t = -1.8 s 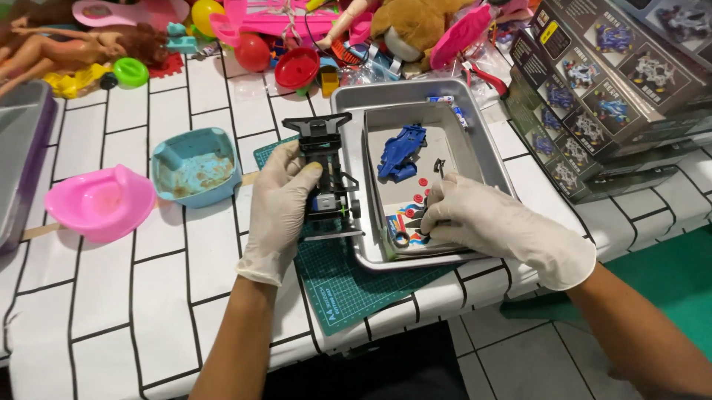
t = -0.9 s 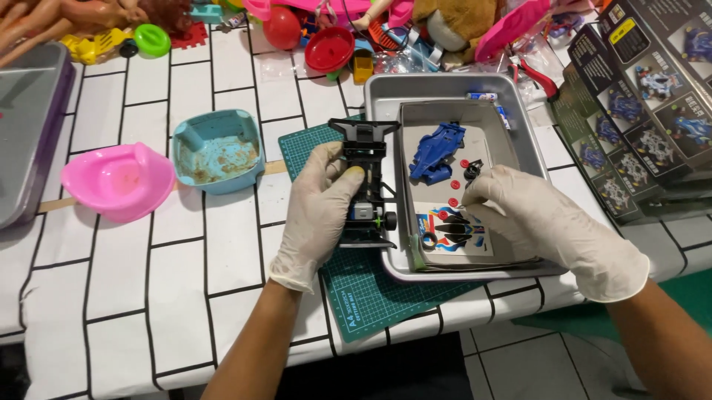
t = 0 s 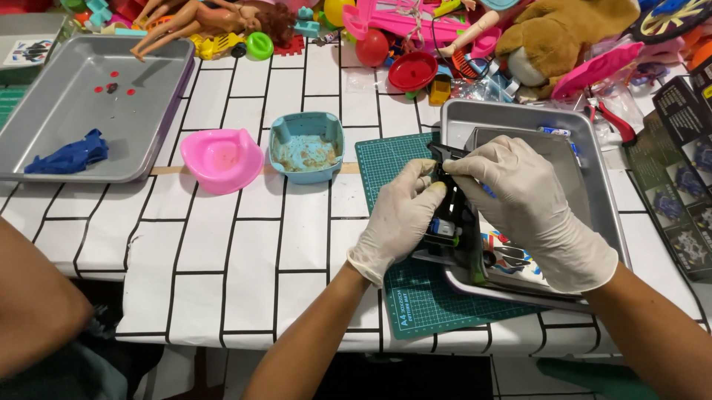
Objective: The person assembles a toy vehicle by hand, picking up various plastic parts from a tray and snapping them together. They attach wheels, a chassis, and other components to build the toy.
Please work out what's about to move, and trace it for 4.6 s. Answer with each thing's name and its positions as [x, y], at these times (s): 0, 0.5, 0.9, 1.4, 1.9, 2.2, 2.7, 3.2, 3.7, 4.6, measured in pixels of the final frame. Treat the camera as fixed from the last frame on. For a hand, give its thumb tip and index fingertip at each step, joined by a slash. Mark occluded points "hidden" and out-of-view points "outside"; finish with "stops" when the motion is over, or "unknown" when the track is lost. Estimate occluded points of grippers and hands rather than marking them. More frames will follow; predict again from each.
black toy car chassis: [445, 208] [445, 208] [441, 207] [443, 210] [430, 206] [430, 205] [435, 180] [452, 160] [432, 156] [438, 156]
blue toy car body shell: hidden hidden hidden hidden [502, 173] [495, 173] [502, 171] [499, 167] [515, 152] [507, 163]
left hand: [448, 185]/[448, 166] [442, 182]/[446, 171] [437, 179]/[437, 183] [438, 180]/[438, 185] [424, 170]/[423, 172] [431, 175]/[433, 168] [443, 175]/[438, 144] [453, 150]/[455, 126] [430, 143]/[425, 117] [436, 144]/[435, 120]
right hand: [458, 171]/[452, 170] [457, 175]/[450, 173] [465, 177]/[450, 170] [461, 186]/[460, 178] [523, 200]/[514, 182] [517, 173]/[511, 162] [537, 164]/[530, 160] [530, 173]/[527, 166] [544, 163]/[533, 143] [533, 184]/[539, 179]

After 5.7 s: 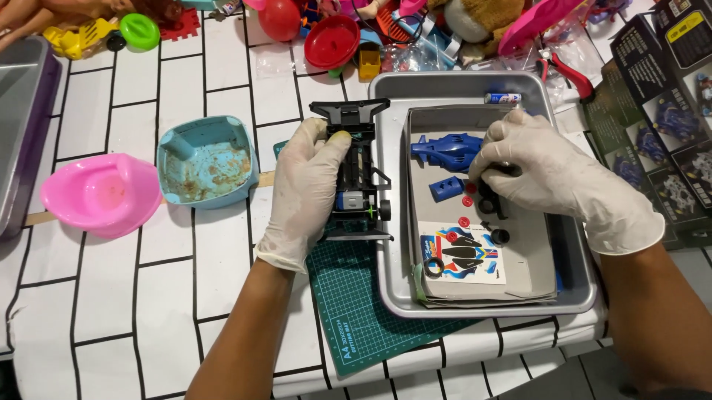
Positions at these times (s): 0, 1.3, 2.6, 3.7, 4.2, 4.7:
black toy car chassis: [354, 170] [366, 172] [400, 204] [410, 210] [408, 207] [417, 211]
left hand: [345, 137]/[338, 148] [351, 139]/[353, 128] [395, 171]/[383, 183] [404, 177]/[399, 182] [402, 173]/[393, 186] [405, 174]/[400, 188]
right hand: [489, 175]/[474, 181] [490, 208]/[490, 195] [416, 161]/[418, 157] [420, 167]/[416, 166] [425, 160]/[427, 157] [421, 162]/[430, 156]

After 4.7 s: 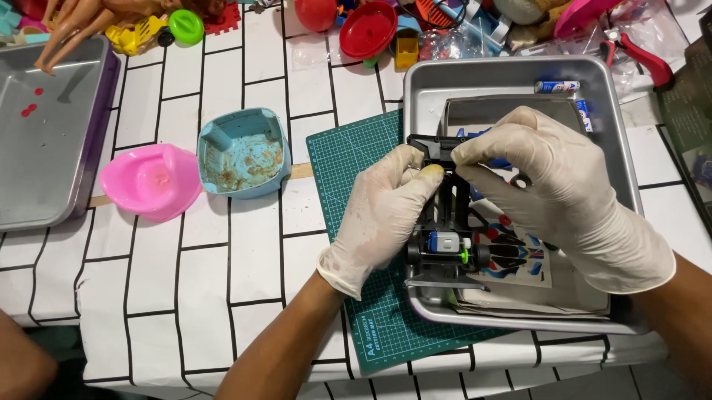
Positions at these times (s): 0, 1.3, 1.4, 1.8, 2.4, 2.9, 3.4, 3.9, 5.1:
left hand: [437, 171]/[430, 186] [449, 171]/[445, 184] [451, 172]/[450, 183] [444, 172]/[436, 188] [445, 187]/[455, 166] [442, 185]/[443, 144] [450, 187]/[445, 146] [443, 187]/[432, 143] [444, 189]/[435, 144]
right hand: [454, 159]/[464, 153] [468, 177]/[456, 129] [468, 176]/[456, 130] [466, 178]/[451, 138] [468, 171]/[455, 137] [471, 169]/[457, 135] [470, 169]/[458, 136] [472, 161]/[467, 131] [466, 164]/[460, 138]

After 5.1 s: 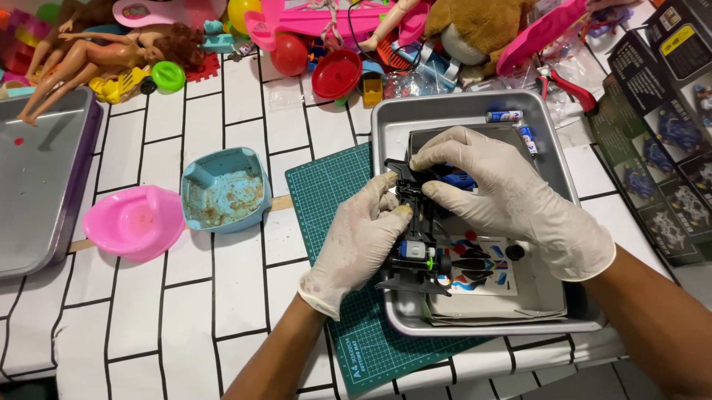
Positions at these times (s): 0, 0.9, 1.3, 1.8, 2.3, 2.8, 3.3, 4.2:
black toy car chassis: [416, 228] [386, 203] [379, 186] [384, 191] [391, 207] [385, 209] [390, 203] [394, 194]
small black plastic chassis cover: hidden [489, 188] [489, 188] [492, 189] [486, 188] [413, 179] [407, 180] [420, 126]
left hand: [409, 208]/[400, 169] [375, 206]/[374, 158] [376, 197]/[357, 140] [381, 199]/[357, 143] [385, 195]/[369, 162] [397, 200]/[396, 182] [393, 193]/[395, 184] [382, 198]/[374, 133]
right hand: [425, 185]/[417, 163] [505, 232]/[511, 217] [516, 212]/[512, 200] [509, 190]/[506, 187] [495, 180]/[496, 186] [428, 182]/[424, 172] [417, 177]/[413, 163] [420, 139]/[415, 118]

